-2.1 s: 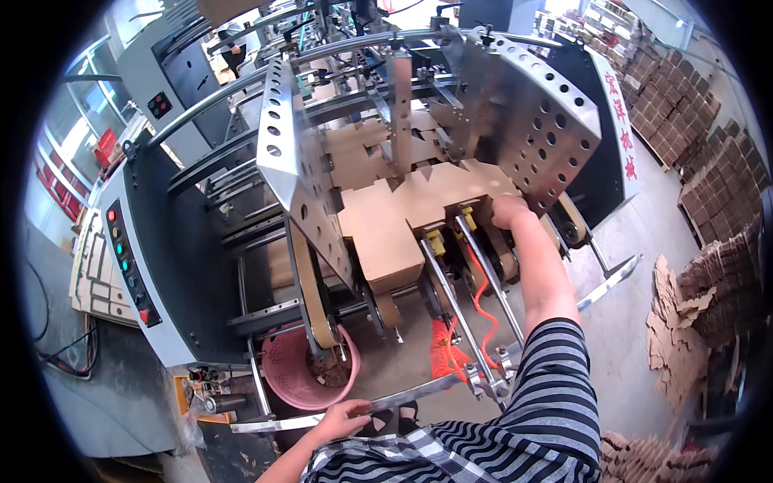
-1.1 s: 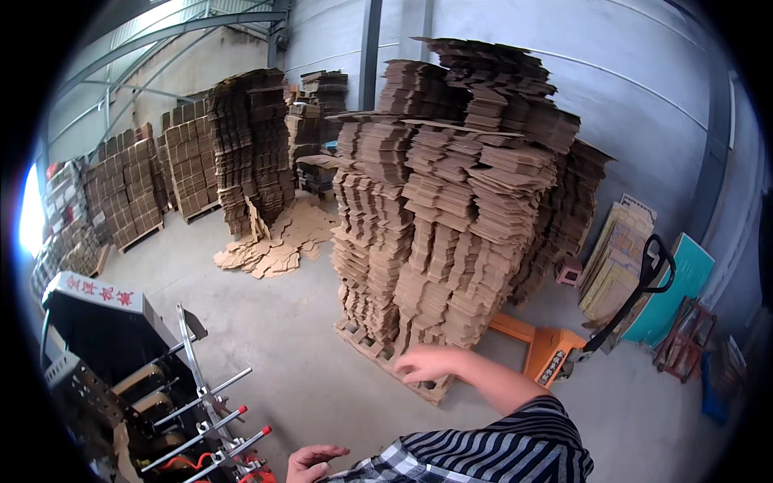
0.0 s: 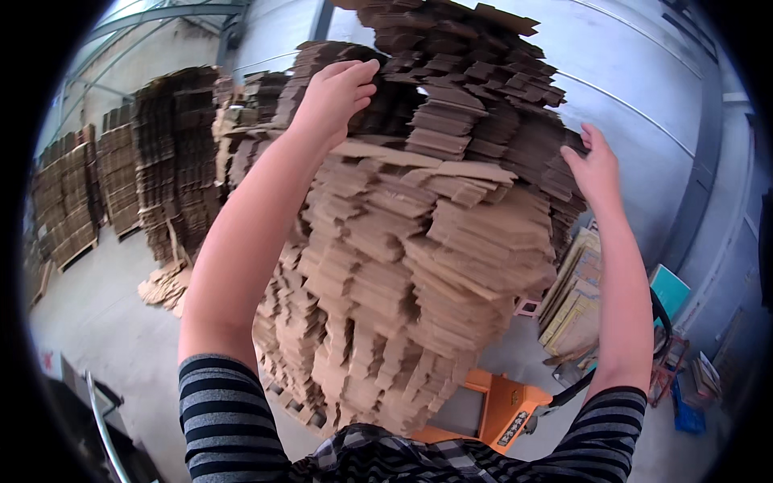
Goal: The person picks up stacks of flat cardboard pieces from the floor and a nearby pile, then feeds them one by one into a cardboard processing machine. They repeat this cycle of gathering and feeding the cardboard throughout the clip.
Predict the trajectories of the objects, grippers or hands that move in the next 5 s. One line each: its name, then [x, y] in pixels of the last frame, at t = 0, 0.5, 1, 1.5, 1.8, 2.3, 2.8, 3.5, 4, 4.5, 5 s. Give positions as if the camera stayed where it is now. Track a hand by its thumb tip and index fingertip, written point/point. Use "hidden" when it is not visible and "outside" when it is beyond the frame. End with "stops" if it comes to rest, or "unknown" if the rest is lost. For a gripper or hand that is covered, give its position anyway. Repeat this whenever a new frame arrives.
large stack of flat cardboard blanks: [459, 51] [466, 50] [463, 52] [469, 54] [462, 49] [467, 45] [483, 41] outside hidden hidden hidden
left hand: [372, 60]/[365, 65] [414, 51]/[388, 61] [408, 63]/[402, 65] [391, 31]/[383, 35] [368, 33]/[356, 51] [389, 31]/[381, 35] outside unknown
right hand: [567, 146]/[585, 124] [546, 123]/[567, 121] [543, 117]/[560, 118] [558, 113]/[569, 107] [578, 92]/[578, 106] [572, 89]/[574, 93] [563, 67]/[559, 69] outside unknown

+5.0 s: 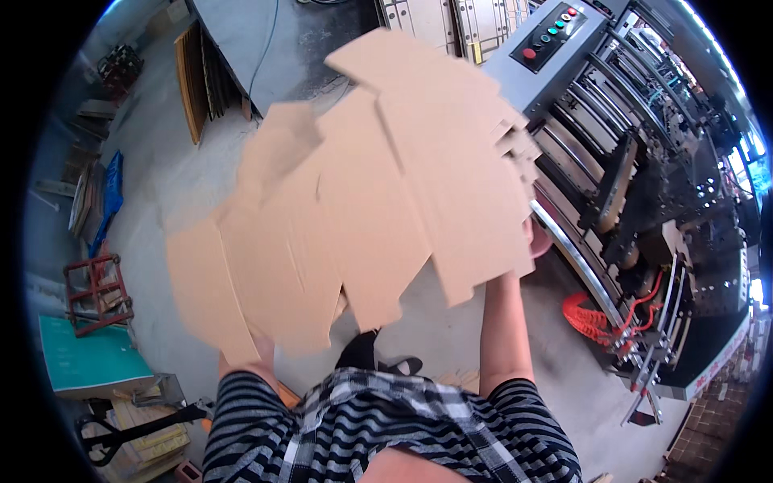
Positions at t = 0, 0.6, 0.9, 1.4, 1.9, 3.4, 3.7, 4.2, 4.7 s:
large stack of flat cardboard blanks: [362, 205] [362, 228] [364, 217] [368, 203] [364, 194] stops
thin bunch of cardboard blanks: [429, 344] [429, 344] [429, 344] [429, 344] [429, 344] [486, 376] [495, 371] [501, 385] [510, 350]
left hand: [250, 191]/[246, 182] [296, 260]/[294, 259] [289, 267]/[288, 266] [266, 255]/[267, 255] [366, 328]/[368, 323] [431, 359]/[432, 350] [417, 345]/[418, 337] [451, 369]/[442, 374] [450, 355]/[456, 350]
right hand: [503, 213]/[507, 202] [433, 226]/[436, 216] [440, 219]/[444, 215] [416, 193]/[425, 181] [428, 399]/[434, 405] [445, 404]/[446, 405] [453, 405]/[456, 402] [442, 435]/[446, 433] [467, 399]/[467, 388]

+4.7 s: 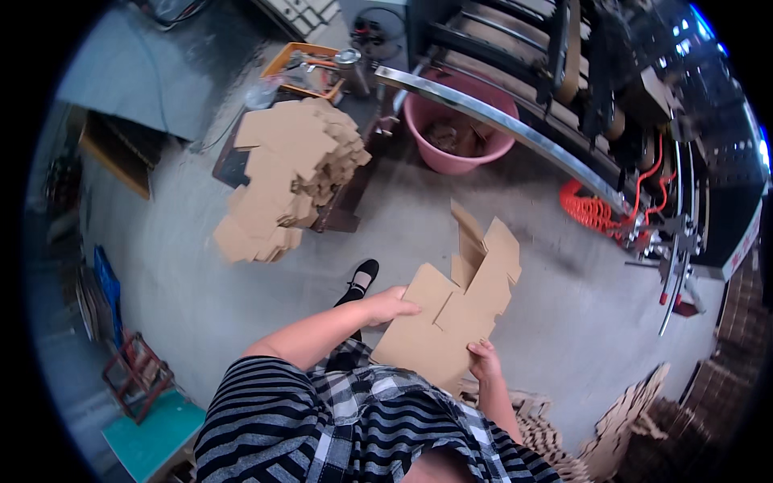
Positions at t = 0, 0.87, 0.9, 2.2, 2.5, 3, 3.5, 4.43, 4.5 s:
thin bunch of cardboard blanks: [457, 308] [303, 198] [304, 197] [293, 192] [301, 197] [315, 187] [311, 184] hidden hidden
squared bundle of cardboard blanks: hidden hidden hidden hidden hidden [284, 172] [280, 172] [270, 161] [270, 162]
left hand: [420, 311]/[430, 300] [212, 249]/[204, 246] [219, 256]/[209, 255] [249, 255]/[242, 263] [248, 247]/[261, 257] [251, 228]/[252, 237] [257, 232]/[256, 245] [242, 241]/[210, 223] [244, 242]/[212, 223]
right hand: [470, 345]/[470, 331] [302, 194]/[307, 190] [302, 195]/[308, 190] [299, 119]/[306, 104] [284, 126]/[305, 118] [308, 112]/[321, 114] [301, 108]/[311, 108] [343, 101]/[329, 91] [344, 99]/[327, 89]

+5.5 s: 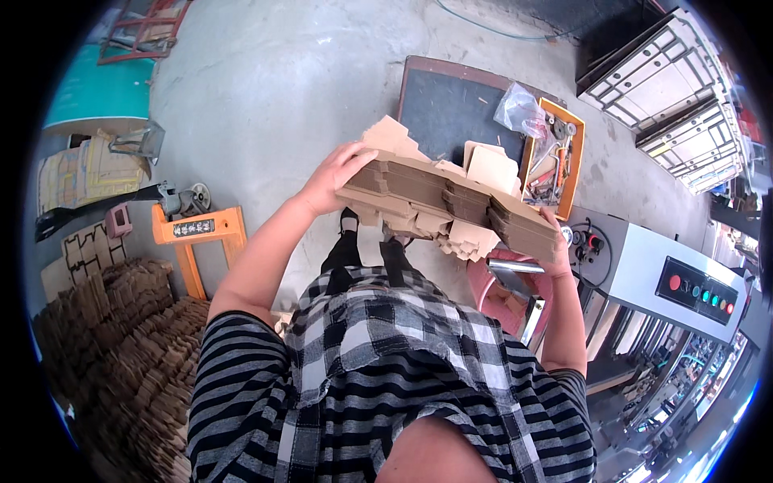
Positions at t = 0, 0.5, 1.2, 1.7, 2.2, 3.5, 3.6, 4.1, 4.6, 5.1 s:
thin bunch of cardboard blanks: hidden hidden [437, 201] [419, 200] [423, 172] [502, 196] [501, 204] [460, 217] [433, 213] [433, 210]
squared bundle of cardboard blanks: [444, 197] [446, 195] [443, 191] [419, 199] [367, 188] [454, 187] stops
left hand: [360, 188]/[378, 152] [356, 193]/[365, 148] [361, 171]/[355, 145] [366, 176]/[355, 161] [358, 179]/[357, 166] [430, 164]/[441, 151] [430, 164]/[444, 153] [384, 200]/[391, 219] [339, 194]/[358, 197] [344, 207]/[337, 197]
right hand: [529, 241]/[542, 211] [527, 233]/[538, 206] [531, 205]/[530, 199] [414, 155]/[444, 126] [465, 134]/[468, 126] [606, 236]/[615, 237] [603, 249]/[616, 247] [579, 204]/[580, 220] [502, 161]/[522, 168] [518, 195]/[540, 198]

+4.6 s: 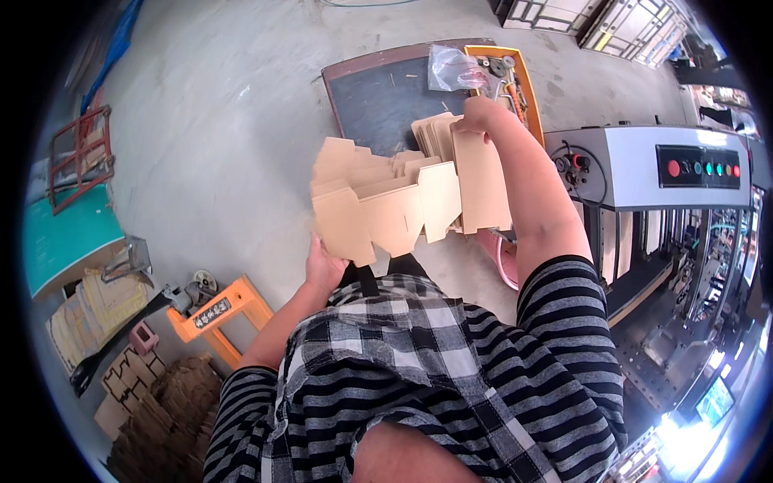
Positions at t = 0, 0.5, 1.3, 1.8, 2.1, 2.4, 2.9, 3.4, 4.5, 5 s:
squared bundle of cardboard blanks: [405, 187] [405, 187] [395, 187] [401, 191] [392, 187] [390, 186] [385, 181] [386, 189] [406, 206] [405, 194]
left hand: [319, 231]/[337, 225] [329, 239]/[319, 233] [342, 222]/[323, 214] [342, 224]/[331, 212] [335, 217]/[326, 207] [339, 218]/[328, 206] [329, 223]/[297, 200] [329, 240]/[303, 199] [404, 212]/[398, 170] [397, 192]/[397, 156]
right hand: [453, 128]/[475, 124] [486, 150]/[509, 142] [482, 166]/[485, 167] [496, 182]/[494, 174] [478, 169]/[478, 168] [481, 175]/[489, 169] [498, 190]/[489, 170] [499, 191]/[496, 166] [487, 200]/[496, 156] [489, 196]/[495, 163]

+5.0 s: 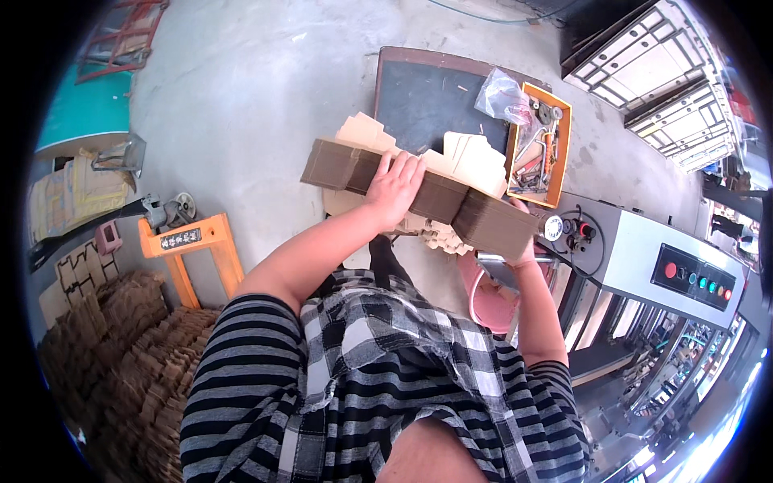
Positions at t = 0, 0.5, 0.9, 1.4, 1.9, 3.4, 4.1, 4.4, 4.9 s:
squared bundle of cardboard blanks: [425, 196] [424, 192] [425, 190] [411, 189] [453, 202] [556, 473] [554, 453] stops
left hand: [407, 192]/[422, 157] [407, 189]/[417, 155] [405, 183]/[414, 155] [403, 200]/[409, 163] [434, 203]/[481, 181] [507, 420]/[527, 411] [512, 428]/[528, 420] [544, 444]/[542, 425] [553, 441]/[553, 429]
right hand: [491, 229]/[508, 201] [488, 225]/[501, 202] [529, 233]/[539, 199] [407, 194]/[422, 167] [433, 224]/[473, 200] [553, 479]/[556, 473] [552, 456]/[554, 449] [555, 458]/[555, 452] [549, 461]/[546, 445]

